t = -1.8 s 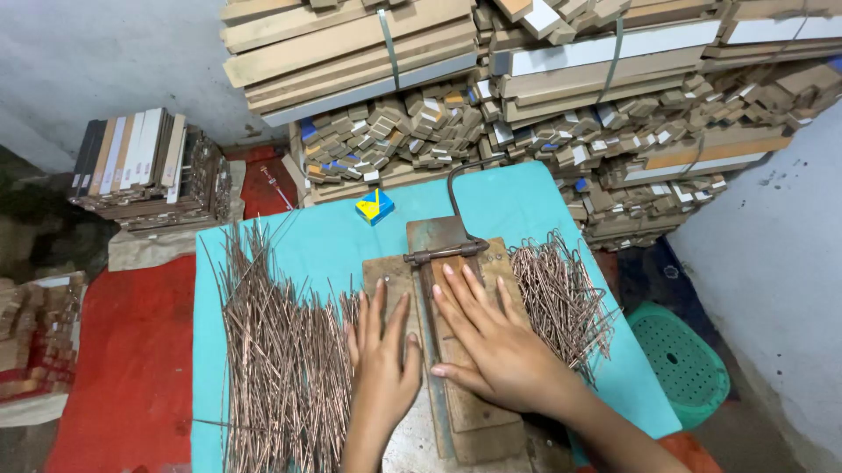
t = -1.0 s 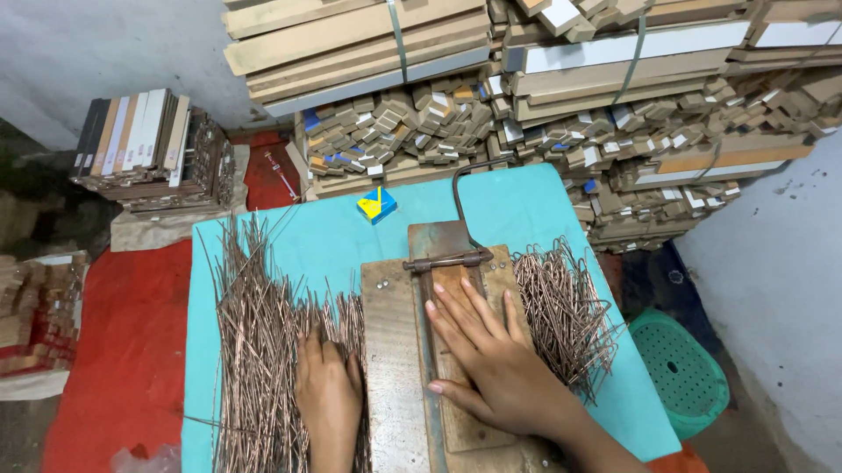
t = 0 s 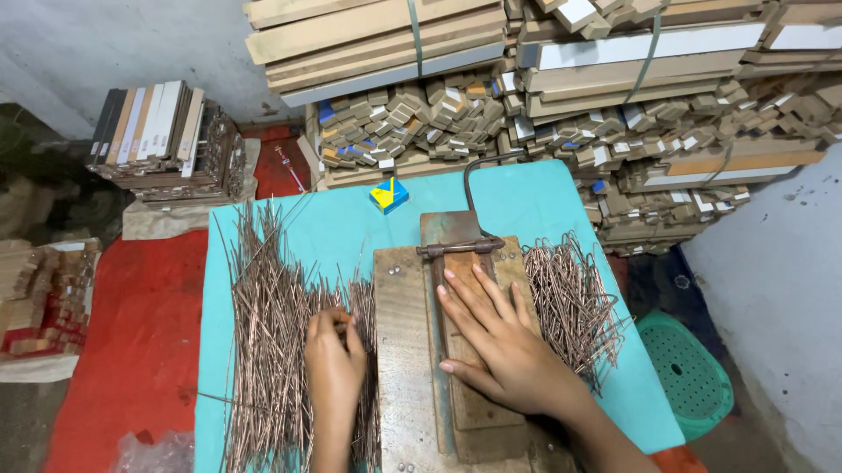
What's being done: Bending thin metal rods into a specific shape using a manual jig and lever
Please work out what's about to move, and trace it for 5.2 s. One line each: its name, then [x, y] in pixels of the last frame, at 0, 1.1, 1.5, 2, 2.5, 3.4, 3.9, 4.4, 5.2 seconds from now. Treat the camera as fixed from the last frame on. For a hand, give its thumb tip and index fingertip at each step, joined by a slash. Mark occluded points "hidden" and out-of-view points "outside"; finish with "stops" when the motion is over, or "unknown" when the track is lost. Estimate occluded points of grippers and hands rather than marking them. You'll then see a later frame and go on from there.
small bunch of thin copper rods: [342, 313] [423, 261] [491, 253] [495, 277] [473, 280] [478, 269] [489, 262] [488, 257] [473, 163]
left hand: [348, 327]/[342, 315] [420, 285]/[426, 266] [477, 272]/[486, 253] [491, 282]/[503, 262] [490, 283]/[517, 256] [491, 267]/[538, 248] [509, 279]/[523, 232] [495, 269]/[506, 249] [424, 286]/[439, 251]
right hand: [442, 365]/[439, 292] [462, 352]/[450, 323] [468, 317]/[465, 299] [464, 321]/[461, 309] [460, 327]/[455, 315] [465, 319]/[464, 308] [479, 301]/[476, 292] [487, 288]/[489, 279] [472, 152]/[474, 140]

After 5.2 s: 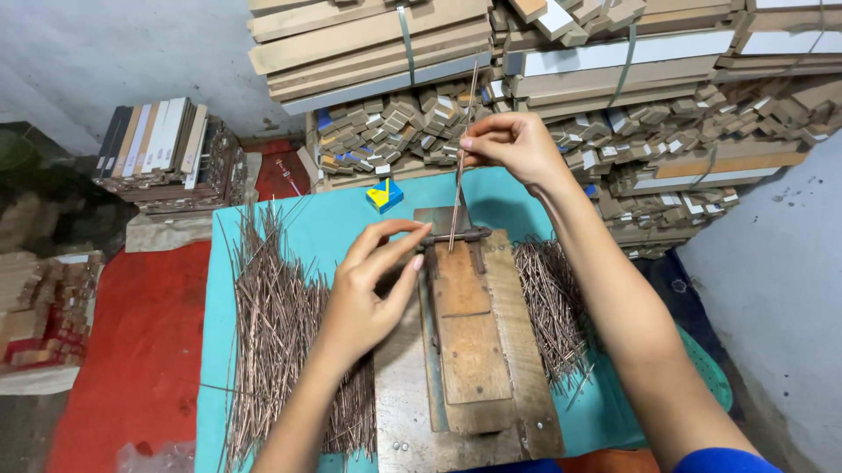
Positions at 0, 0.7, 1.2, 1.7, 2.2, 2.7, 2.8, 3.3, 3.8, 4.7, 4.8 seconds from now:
bent metal jig lever: [459, 179] [459, 179] [459, 179] [459, 176] [452, 134] [494, 67] [507, 100] [550, 338] [547, 343] [456, 104] [452, 129]
small bunch of thin copper rods: [463, 155] [454, 185] [448, 229] [447, 228] [444, 232] [447, 250] [449, 257] [455, 287] [455, 291] [447, 280] [448, 280]
left hand: [417, 261]/[430, 227] [426, 306]/[438, 275] [448, 318]/[462, 278] [459, 337]/[467, 287] [461, 359]/[467, 291] [461, 356]/[465, 287] [461, 354]/[464, 286] [463, 350]/[462, 286] stops
right hand: [461, 144]/[464, 134] [453, 162]/[452, 160] [446, 219]/[444, 214] [460, 177]/[468, 190] [443, 143]/[452, 156] [458, 101]/[484, 65] [468, 134]/[500, 86] [513, 319]/[532, 315] [513, 326]/[525, 320] [473, 118]/[481, 109] [478, 132]/[466, 142]

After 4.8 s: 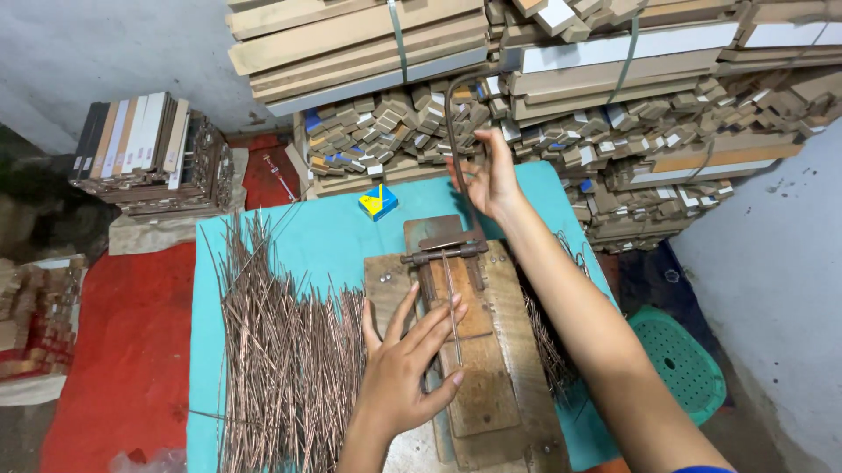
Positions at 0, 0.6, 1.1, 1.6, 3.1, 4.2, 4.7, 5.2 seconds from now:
bent metal jig lever: [451, 131] [446, 181] stops
small bunch of thin copper rods: [451, 298] [450, 291] [453, 288] [455, 258] hidden hidden hidden hidden
small bunch of thin copper rods: hidden hidden hidden hidden hidden hidden [338, 340] [330, 309]
left hand: [463, 370]/[463, 307] [466, 362]/[463, 300] [468, 359]/[464, 301] [456, 333]/[457, 293] [432, 380]/[420, 327] [362, 353]/[340, 353] [348, 359]/[346, 354] [332, 324]/[329, 312]
right hand: [479, 135]/[465, 143] [446, 232]/[431, 231] [452, 245]/[443, 246] [444, 219]/[432, 224] [431, 386]/[430, 311] [436, 388]/[426, 316] [436, 391]/[425, 319] [438, 393]/[425, 324]

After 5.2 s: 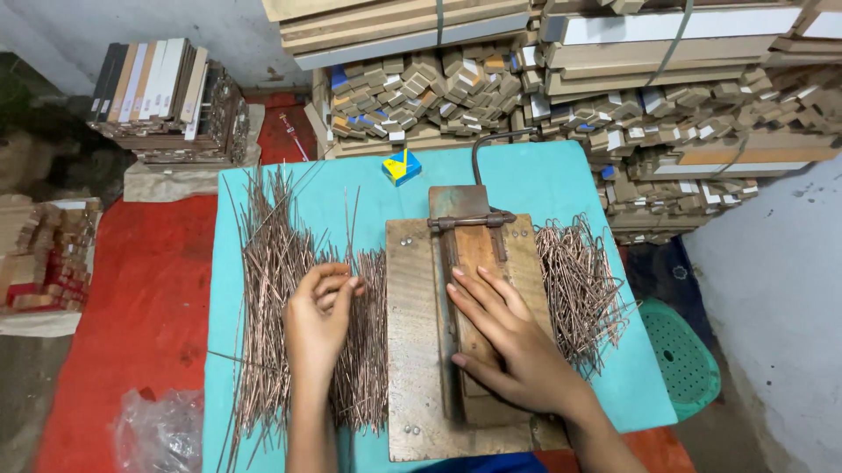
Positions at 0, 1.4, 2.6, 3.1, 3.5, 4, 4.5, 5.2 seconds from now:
bent metal jig lever: [475, 156] [475, 156] [475, 156] [475, 156] [475, 156] [475, 156] [468, 143] [514, 20]
small bunch of thin copper rods: [351, 269] [496, 201] [476, 214] [441, 109] [447, 137] [462, 198] [460, 212] [461, 214]
left hand: [353, 284]/[349, 272] [482, 220]/[492, 203] [479, 226]/[489, 212] [450, 107]/[457, 101] [456, 134]/[460, 131] [470, 186]/[471, 182] [470, 205]/[471, 195] [466, 207]/[474, 186]
right hand: [455, 358]/[448, 290] [479, 273]/[480, 259] [474, 299]/[469, 274] [511, 265]/[497, 255] [512, 263]/[496, 256] [521, 171]/[517, 169] [459, 150]/[460, 160] [487, 46]/[509, 0]

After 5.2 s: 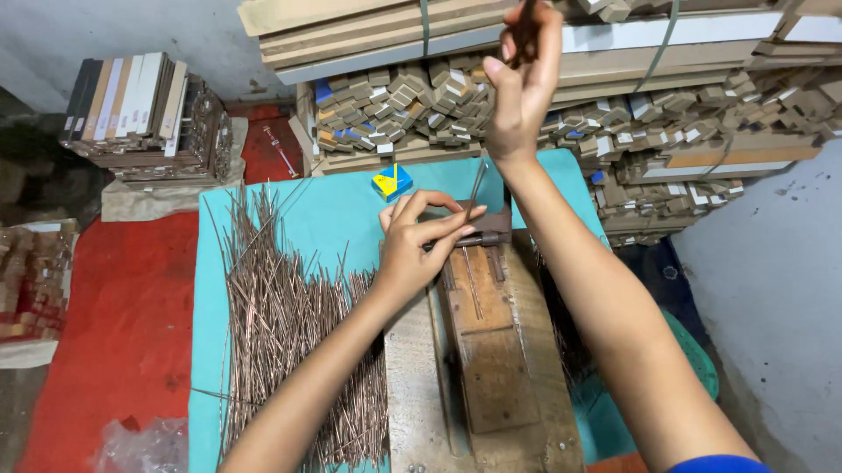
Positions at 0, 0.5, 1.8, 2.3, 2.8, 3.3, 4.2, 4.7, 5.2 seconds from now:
bent metal jig lever: [522, 33] [632, 301] [484, 56] [459, 132] [454, 162] stops
small bunch of thin copper rods: [467, 236] [470, 272] [464, 289] [459, 282] [460, 283] [498, 169] hidden hidden hidden
small bunch of thin copper rods: hidden hidden hidden hidden hidden hidden hidden [340, 269] [322, 266]
left hand: [472, 229]/[479, 207] [465, 270]/[481, 246] [455, 322]/[478, 312] [460, 323]/[475, 310] [456, 319]/[473, 306] [389, 292]/[400, 265] [338, 294]/[328, 291] [343, 273]/[343, 267] [324, 266]/[321, 255]
right hand: [492, 60]/[516, 11] [598, 335]/[599, 310] [469, 37]/[473, 42] [449, 150]/[446, 146] [464, 231]/[452, 229] [525, 132]/[527, 134] [561, 256]/[556, 242] [561, 261]/[554, 243] [544, 273]/[531, 256]

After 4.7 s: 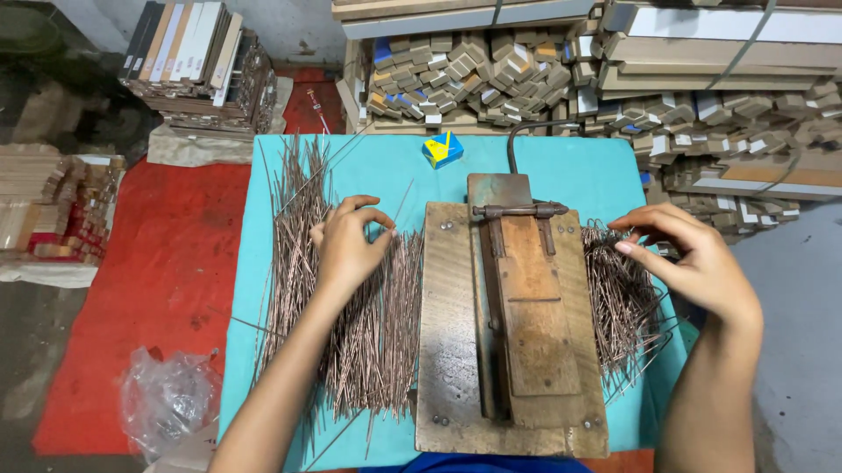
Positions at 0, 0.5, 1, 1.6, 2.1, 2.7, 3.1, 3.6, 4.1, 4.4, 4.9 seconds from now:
small bunch of thin copper rods: [389, 230] [377, 221] [386, 253] [385, 247] [423, 185] [541, 168] [558, 168] [555, 110] [521, 104] [509, 134] [509, 171]
left hand: [392, 234]/[392, 228] [380, 222]/[378, 211] [399, 278]/[390, 267] [391, 250]/[389, 247] [428, 170]/[437, 152] [580, 143]/[602, 124] [592, 140]/[624, 108] [582, 42]/[601, 18] [530, 38]/[539, 32] [512, 79]/[514, 75] [517, 111]/[520, 108]
right hand: [623, 249]/[618, 230] [607, 257]/[595, 238] [601, 267]/[587, 249] [611, 269]/[596, 248] [559, 280]/[540, 245] [503, 247]/[495, 248] [524, 242]/[506, 240] [538, 182]/[536, 171] [517, 146]/[519, 141] [510, 167]/[505, 160] [511, 198]/[505, 188]

